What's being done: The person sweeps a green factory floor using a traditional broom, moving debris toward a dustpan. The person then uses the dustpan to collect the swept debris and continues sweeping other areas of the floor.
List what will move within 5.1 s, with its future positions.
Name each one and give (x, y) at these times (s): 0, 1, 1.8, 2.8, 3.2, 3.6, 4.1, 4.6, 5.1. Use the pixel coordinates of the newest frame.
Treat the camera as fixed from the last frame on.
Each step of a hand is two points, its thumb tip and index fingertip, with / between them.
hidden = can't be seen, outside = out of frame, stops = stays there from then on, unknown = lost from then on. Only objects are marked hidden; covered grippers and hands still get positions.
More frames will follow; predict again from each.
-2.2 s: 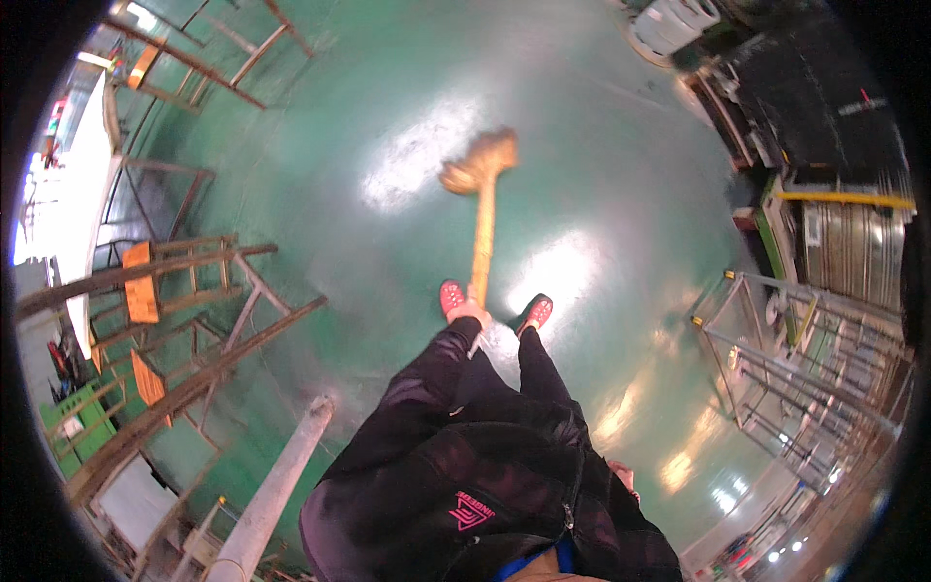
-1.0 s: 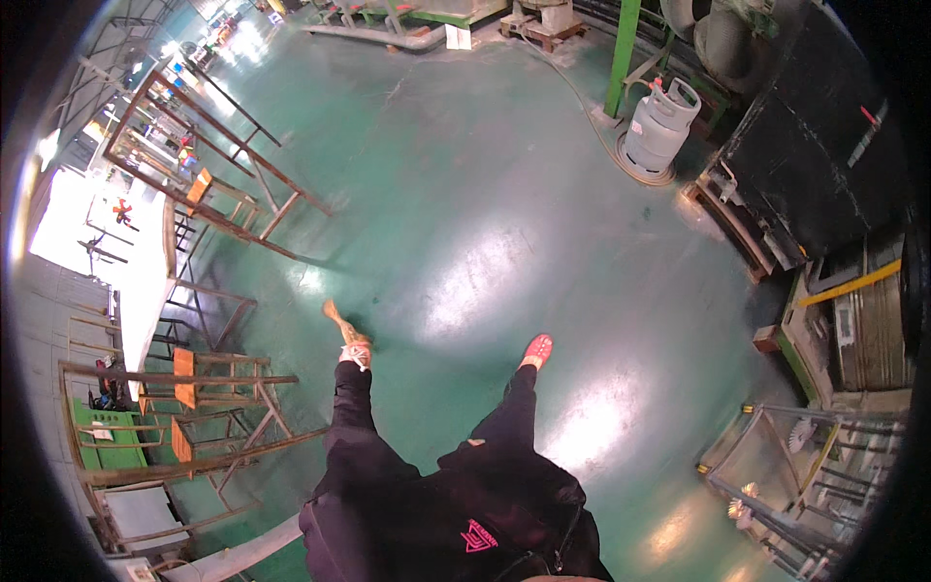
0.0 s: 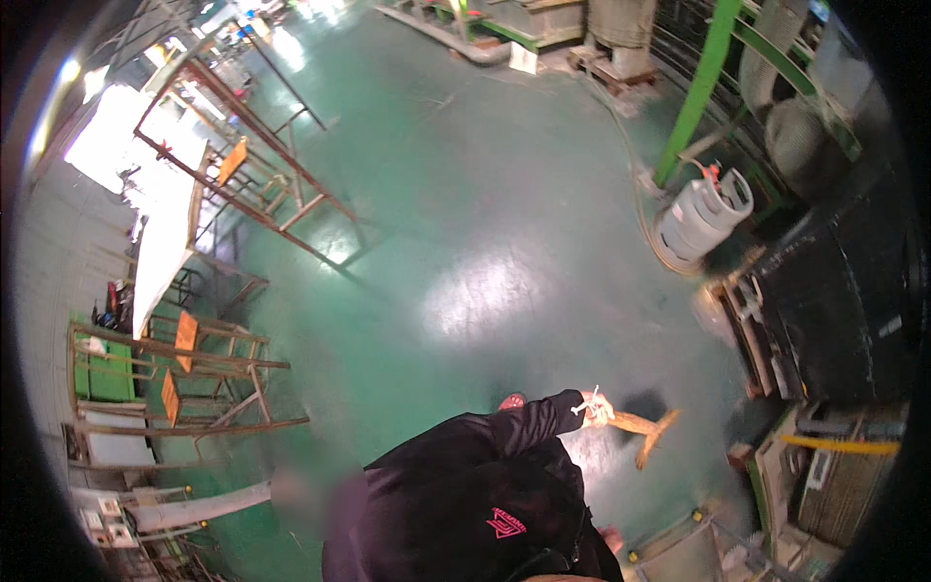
straw broom: (631, 423) (296, 336) (380, 137) (318, 123) (303, 159) (320, 129) (325, 108) (314, 125) (301, 118)
left hand: (607, 415)/(599, 412) (320, 346)/(320, 351) (379, 161)/(379, 165) (329, 135)/(326, 143) (329, 146)/(328, 148) (348, 118)/(341, 125) (347, 109)/(337, 115) (339, 118)/(330, 129) (324, 113)/(316, 120)
right hand: (605, 530)/(604, 527) (593, 302)/(591, 303) (523, 151)/(523, 154) (433, 104)/(434, 107) (425, 80)/(429, 84) (438, 67)/(442, 72) (414, 65)/(417, 68) (426, 65)/(431, 69) (405, 64)/(407, 67)

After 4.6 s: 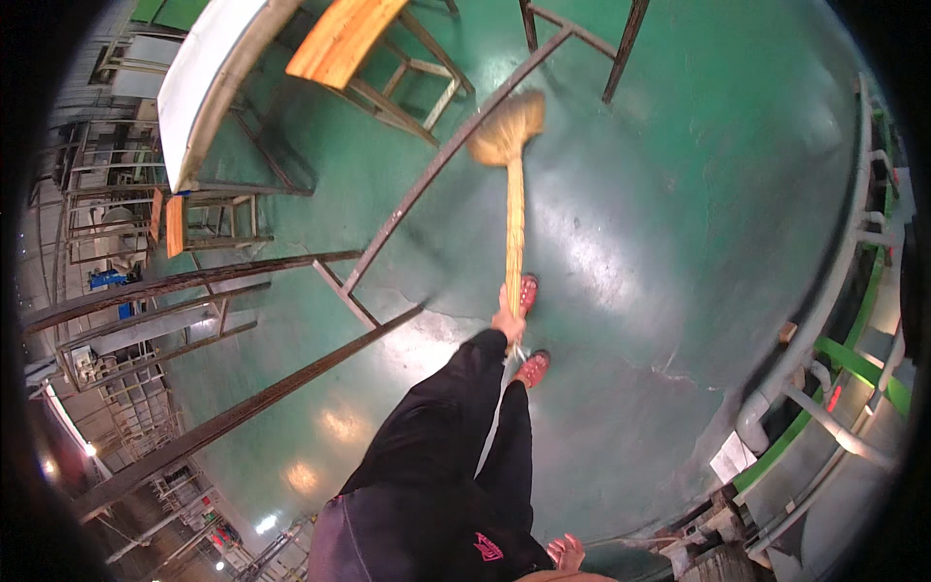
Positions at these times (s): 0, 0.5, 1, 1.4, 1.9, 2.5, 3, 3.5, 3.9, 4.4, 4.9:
straw broom: (515, 204) (488, 197) (609, 214) (618, 408) (613, 176) (749, 93) hidden outside outside outside outside
left hand: (521, 314)/(498, 286) (493, 315)/(477, 281) (551, 322)/(554, 278) (549, 417)/(544, 410) (515, 262)/(526, 241) (726, 111)/(712, 100) unknown
right hand: (569, 541)/(568, 536) (586, 517)/(589, 509) (552, 528)/(554, 520) (586, 484)/(588, 476) (587, 494)/(584, 491) (838, 215)/(834, 210) unknown

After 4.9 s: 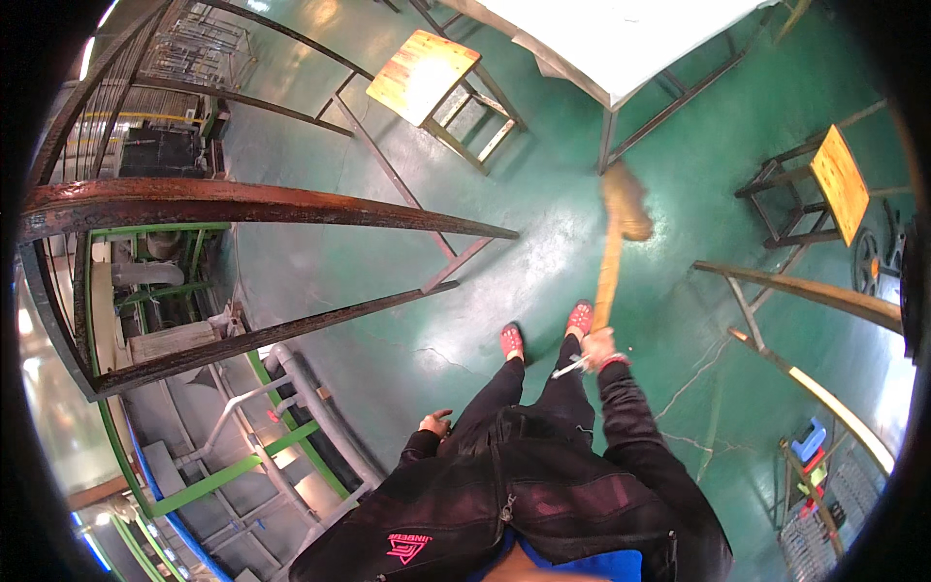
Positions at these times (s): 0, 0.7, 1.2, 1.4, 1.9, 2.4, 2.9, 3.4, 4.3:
straw broom: (611, 259) (577, 160) (590, 122) (556, 157) (570, 158) (489, 183) (574, 122) (519, 94) (509, 63)
left hand: (448, 421)/(450, 410) (468, 356)/(471, 346) (480, 417)/(480, 406) (498, 408)/(498, 401) (508, 356)/(510, 344) (482, 368)/(484, 357) (478, 374)/(480, 365) (521, 320)/(524, 313) (538, 346)/(538, 341)
right hand: (592, 342)/(596, 339) (607, 245)/(614, 236) (576, 170)/(580, 173) (588, 224)/(594, 218) (608, 237)/(611, 230) (547, 246)/(545, 246) (553, 163)/(561, 167) (544, 138)/(547, 136) (522, 97)/(525, 97)

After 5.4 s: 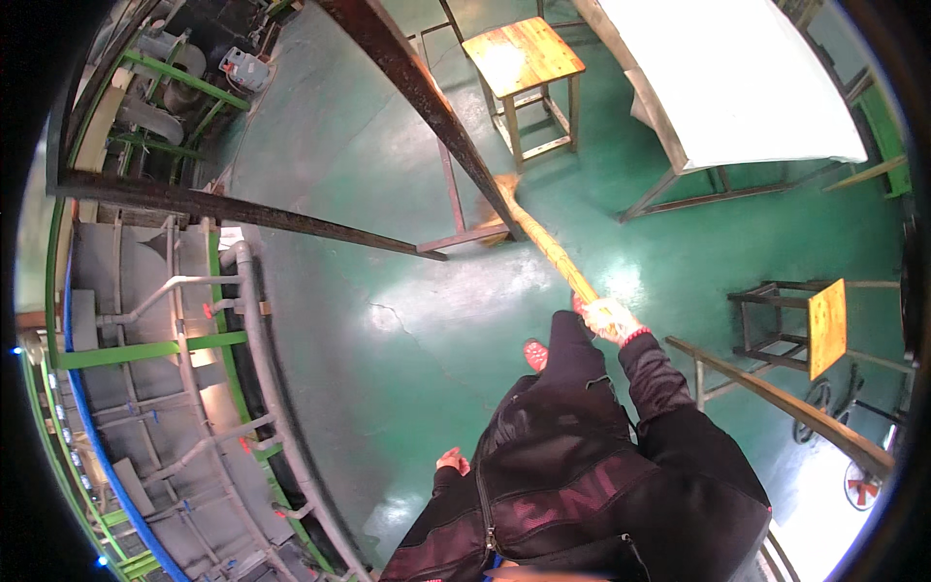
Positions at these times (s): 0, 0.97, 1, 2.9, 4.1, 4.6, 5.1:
straw broom: (541, 240) (593, 203) (599, 198) (766, 252) (639, 257) (576, 185) (495, 141)
left hand: (456, 450)/(454, 443) (611, 253)/(605, 258) (612, 251)/(606, 254) (658, 308)/(660, 299) (571, 311)/(574, 323) (600, 223)/(594, 223) (527, 173)/(508, 172)
right hand: (587, 308)/(588, 310) (613, 277)/(618, 290) (617, 267)/(621, 284) (767, 320)/(770, 316) (647, 309)/(653, 313) (626, 222)/(624, 243) (571, 79)/(569, 101)

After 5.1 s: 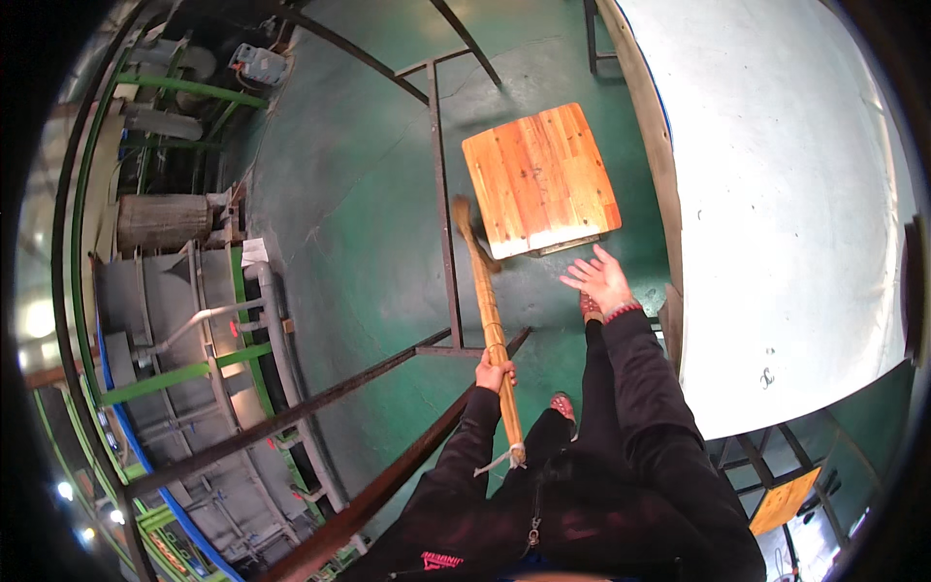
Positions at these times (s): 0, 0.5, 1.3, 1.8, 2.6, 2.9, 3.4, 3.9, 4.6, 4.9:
straw broom: (487, 306) (479, 267) (559, 193) (463, 216) (637, 128) (540, 96) (463, 161) (499, 323) (468, 484) (427, 524)
wooden-top stool with metal legs: (541, 180) (541, 178) (603, 269) (610, 286) (628, 256) (609, 269) (609, 285) (606, 294) (611, 312) (611, 312)
left hand: (511, 366)/(496, 345) (490, 330)/(481, 307) (549, 217)/(558, 210) (460, 260)/(458, 247) (640, 142)/(639, 145) (532, 119)/(537, 117) (494, 196)/(481, 186) (533, 360)/(516, 351) (484, 516)/(476, 502) (464, 546)/(454, 535)
right hand: (595, 249)/(590, 259) (601, 229)/(607, 231) (614, 378)/(611, 382) (588, 211)/(591, 205) (591, 223)/(595, 223) (590, 223)/(594, 224) (589, 211)/(595, 214) (600, 225)/(608, 205) (553, 410)/(545, 399) (602, 418)/(605, 415)

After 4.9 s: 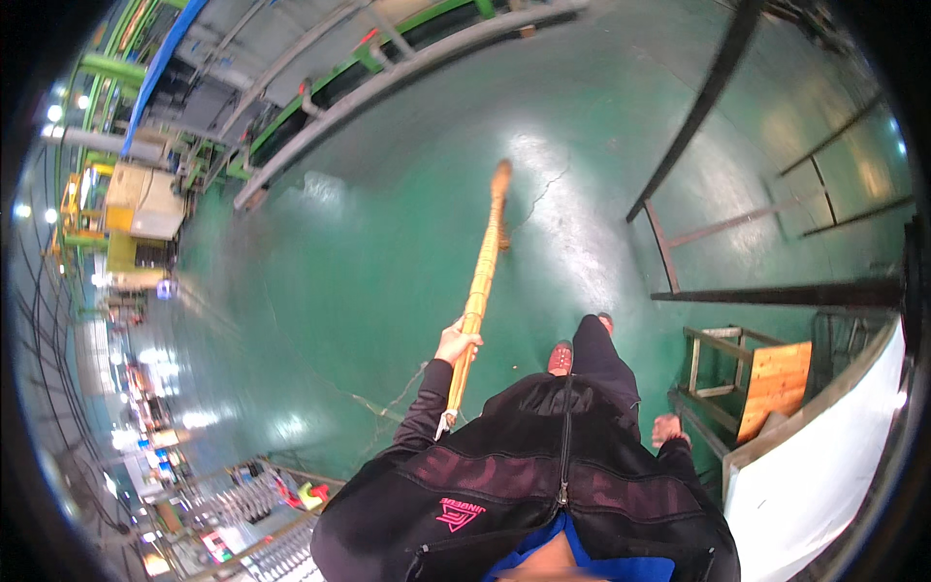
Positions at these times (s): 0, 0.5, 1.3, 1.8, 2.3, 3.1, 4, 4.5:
straw broom: (482, 276) (410, 306) (445, 151) (344, 322) (383, 200) (288, 297) (308, 198) (253, 235)
left hand: (481, 342)/(476, 317) (424, 320)/(421, 323) (450, 193)/(451, 191) (372, 327)/(377, 326) (404, 225)/(405, 231) (325, 299)/(325, 308) (317, 205)/(322, 209) (262, 246)/(264, 249)
right hand: (661, 407)/(661, 408) (653, 301)/(650, 298) (646, 219)/(645, 221) (605, 200)/(605, 200) (490, 173)/(502, 178) (312, 254)/(322, 260) (368, 162)/(371, 165) (347, 142)/(352, 143)

